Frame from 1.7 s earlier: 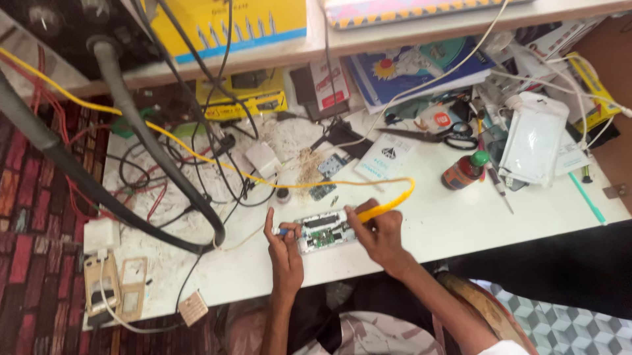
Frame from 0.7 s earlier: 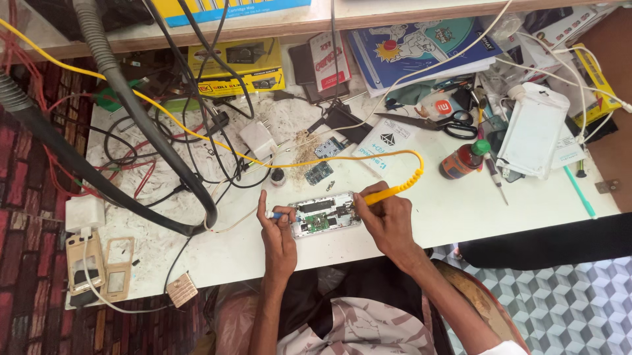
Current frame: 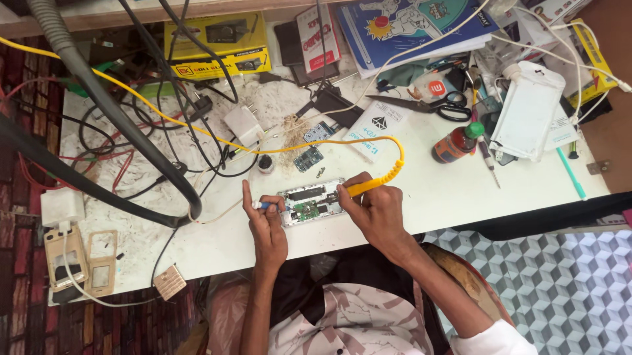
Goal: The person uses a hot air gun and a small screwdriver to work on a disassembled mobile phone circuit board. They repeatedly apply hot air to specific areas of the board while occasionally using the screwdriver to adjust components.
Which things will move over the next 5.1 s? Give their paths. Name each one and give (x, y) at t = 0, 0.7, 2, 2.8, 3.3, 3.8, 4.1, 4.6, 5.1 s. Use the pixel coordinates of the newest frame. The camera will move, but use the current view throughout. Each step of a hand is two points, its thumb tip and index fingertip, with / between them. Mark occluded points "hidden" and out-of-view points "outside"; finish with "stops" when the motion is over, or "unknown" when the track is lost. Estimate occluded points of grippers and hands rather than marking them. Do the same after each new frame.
yellow soldering iron: (363, 186) (359, 192) (359, 196) (358, 193) (353, 196) (354, 189) (337, 189) (343, 196) (328, 191)
small blue screwdriver: (267, 206) (263, 206) (263, 206) (262, 211) (259, 211) (250, 188) stops
white plastic packets: (526, 111) (526, 111) (526, 111) (526, 111) (526, 111) (526, 111) (526, 111) (529, 103) (570, 96)
left hand: (271, 204)/(246, 181) (269, 205)/(245, 182) (269, 204)/(245, 182) (261, 206)/(241, 183) (257, 239)/(279, 207) (359, 199)/(355, 172) (343, 202)/(337, 177) (346, 206)/(344, 189) (329, 199)/(328, 191)
right hand: (340, 189)/(346, 189) (334, 191)/(341, 196) (335, 195)/(338, 197) (335, 191)/(341, 198) (328, 192)/(338, 199) (312, 211)/(322, 196) (417, 203)/(432, 194) (482, 129)/(558, 109) (567, 118)/(586, 114)

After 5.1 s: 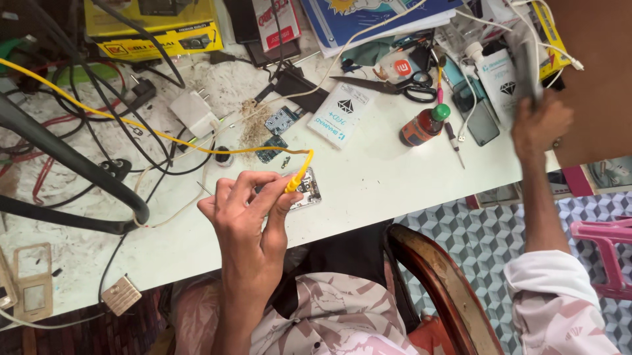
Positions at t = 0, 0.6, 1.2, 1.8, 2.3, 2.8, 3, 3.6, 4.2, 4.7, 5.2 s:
yellow soldering iron: (293, 184) (293, 186) (292, 188) (296, 188) (308, 185) (296, 178) (283, 177) (278, 178) (278, 164) (298, 179) (301, 203)
white plastic packets: (525, 74) (533, 60) (532, 50) (514, 60) (510, 59) (521, 59) (520, 56) (521, 56) (513, 68) (518, 75) (518, 75)
left hand: (295, 193)/(294, 184) (296, 195)/(295, 187) (298, 198)/(296, 187) (301, 196)/(301, 188) (312, 193)/(313, 190) (301, 186)/(299, 176) (290, 184)/(285, 174) (286, 187)/(281, 176) (282, 175)/(281, 170) (302, 189)/(297, 176) (285, 221)/(254, 186)
right hand: (523, 96)/(539, 92) (494, 98)/(535, 74) (514, 79)/(553, 55) (494, 98)/(533, 85) (491, 103)/(526, 81) (499, 95)/(534, 78) (499, 96)/(536, 79) (498, 98)/(531, 75) (533, 97)/(532, 92) (294, 213)/(302, 185) (283, 206)/(286, 200)

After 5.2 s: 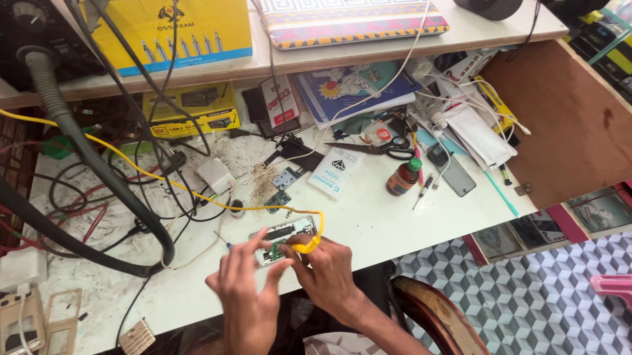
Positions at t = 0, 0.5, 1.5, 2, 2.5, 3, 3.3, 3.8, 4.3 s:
yellow soldering iron: (302, 248) (322, 225) (320, 223) (327, 223) (331, 222) (334, 233) (340, 234) (362, 216) (363, 215)
small blue screwdriver: (227, 245) (227, 245) (227, 245) (227, 245) (234, 259) (241, 242) stops
left hand: (288, 262)/(261, 232) (266, 268)/(263, 267) (251, 265)/(239, 246) (235, 292)/(248, 268) (244, 283)/(251, 270) (239, 247)/(239, 239) (252, 246)/(242, 228) (253, 249)/(239, 229) (256, 252)/(244, 230)
right hand: (286, 250)/(289, 245) (303, 227)/(309, 228) (301, 224)/(306, 227) (307, 223)/(314, 225) (311, 223)/(317, 224) (313, 235)/(318, 236) (321, 233)/(326, 235) (364, 205)/(360, 213) (362, 206)/(358, 213)

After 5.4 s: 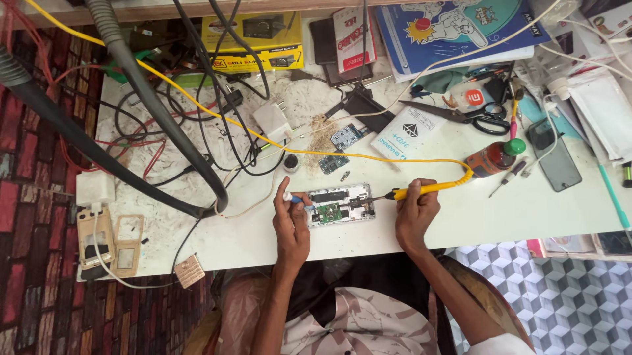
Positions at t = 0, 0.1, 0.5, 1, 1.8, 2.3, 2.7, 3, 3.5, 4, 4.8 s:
yellow soldering iron: (417, 191) (418, 193) (409, 202) (409, 198) (417, 192) stops
right hand: (416, 180)/(410, 186) (417, 182)/(411, 187) (394, 189)/(400, 196) (381, 193)/(391, 195) (418, 182)/(417, 187) (414, 185)/(413, 189) stops

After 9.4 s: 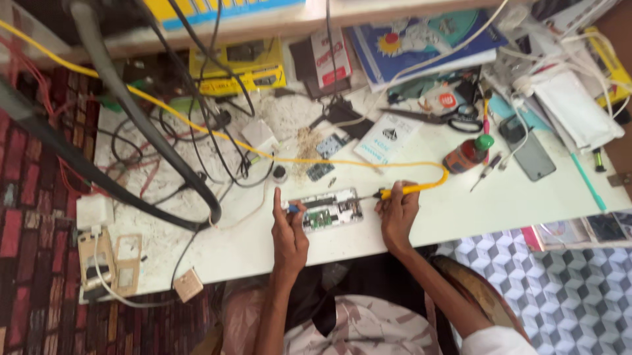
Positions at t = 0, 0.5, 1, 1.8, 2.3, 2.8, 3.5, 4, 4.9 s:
left hand: (297, 213)/(278, 189) (296, 208)/(275, 184) (297, 209)/(278, 186) (297, 208)/(279, 185) (290, 213)/(269, 190) (287, 214)/(265, 190) (291, 206)/(271, 183) stops
right hand: (399, 183)/(394, 188) (398, 180)/(394, 184) (398, 180)/(393, 183) (397, 180)/(391, 183) (394, 184)/(389, 186) (394, 184)/(389, 187) (393, 179)/(388, 181) (390, 176)/(386, 177) (395, 185)/(390, 187)

